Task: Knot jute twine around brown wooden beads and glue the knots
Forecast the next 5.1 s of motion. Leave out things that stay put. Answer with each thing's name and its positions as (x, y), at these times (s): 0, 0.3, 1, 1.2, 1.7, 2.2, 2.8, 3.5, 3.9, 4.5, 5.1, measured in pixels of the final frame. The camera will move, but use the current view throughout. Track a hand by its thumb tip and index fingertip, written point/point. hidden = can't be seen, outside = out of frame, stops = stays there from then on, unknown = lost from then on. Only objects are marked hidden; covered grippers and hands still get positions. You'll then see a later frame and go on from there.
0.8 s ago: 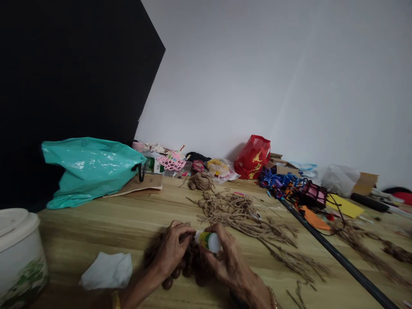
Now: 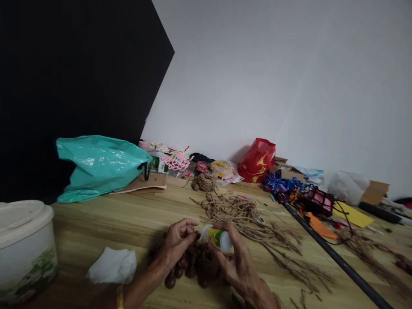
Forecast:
right hand: (213, 245)/(214, 233) (212, 247)/(213, 237) (214, 245)/(216, 236) (214, 245)/(216, 237) (213, 246)/(214, 238) (213, 247)/(214, 239) (212, 245)/(216, 242) (212, 243)/(217, 240) (213, 243)/(217, 239) (211, 245)/(215, 241) (211, 248)/(213, 241)

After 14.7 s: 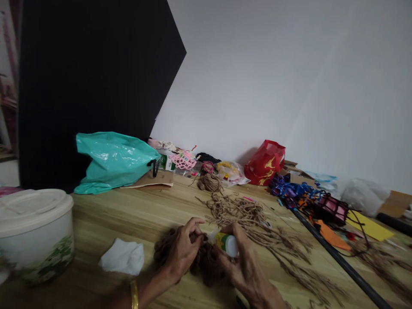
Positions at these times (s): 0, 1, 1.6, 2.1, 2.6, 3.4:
white glue bottle with yellow label: (223, 242) (225, 241) (222, 242) (230, 236) (227, 233) (215, 243)
left hand: (202, 235)/(206, 224) (202, 232)/(206, 223) (203, 232)/(209, 231) (202, 227)/(202, 226) (199, 223)/(196, 223) (198, 223)/(196, 221)
right hand: (220, 249)/(222, 242) (221, 247)/(224, 241) (217, 247)/(220, 242) (224, 240)/(226, 232) (223, 238)/(222, 228) (214, 241)/(210, 249)

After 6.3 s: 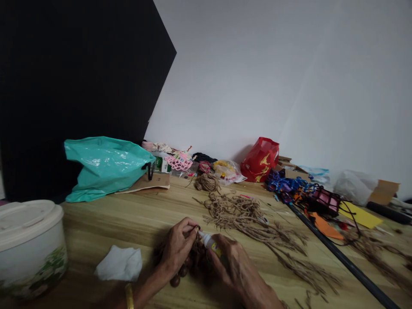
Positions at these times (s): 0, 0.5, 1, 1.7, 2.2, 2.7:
white glue bottle with yellow label: (212, 245) (216, 244) (219, 242) (219, 243) (219, 241) (225, 237)
right hand: (211, 252)/(210, 253) (215, 246)/(213, 253) (216, 242)/(215, 250) (216, 242)/(213, 251) (217, 234)/(217, 249) (223, 231)/(223, 242)

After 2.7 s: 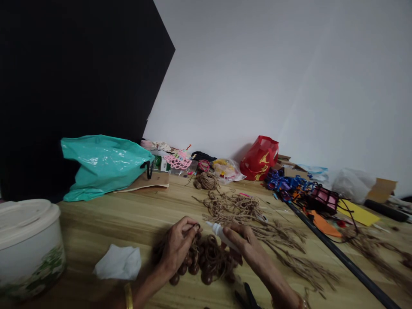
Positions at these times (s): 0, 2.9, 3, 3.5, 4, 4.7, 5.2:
white glue bottle with yellow label: (224, 235) outside outside hidden hidden hidden hidden
left hand: (199, 227)/(199, 228) (204, 229)/(200, 230) (203, 230)/(200, 230) (203, 230)/(204, 232) (203, 229)/(204, 230) (205, 234)/(208, 231) (205, 232)/(208, 231)

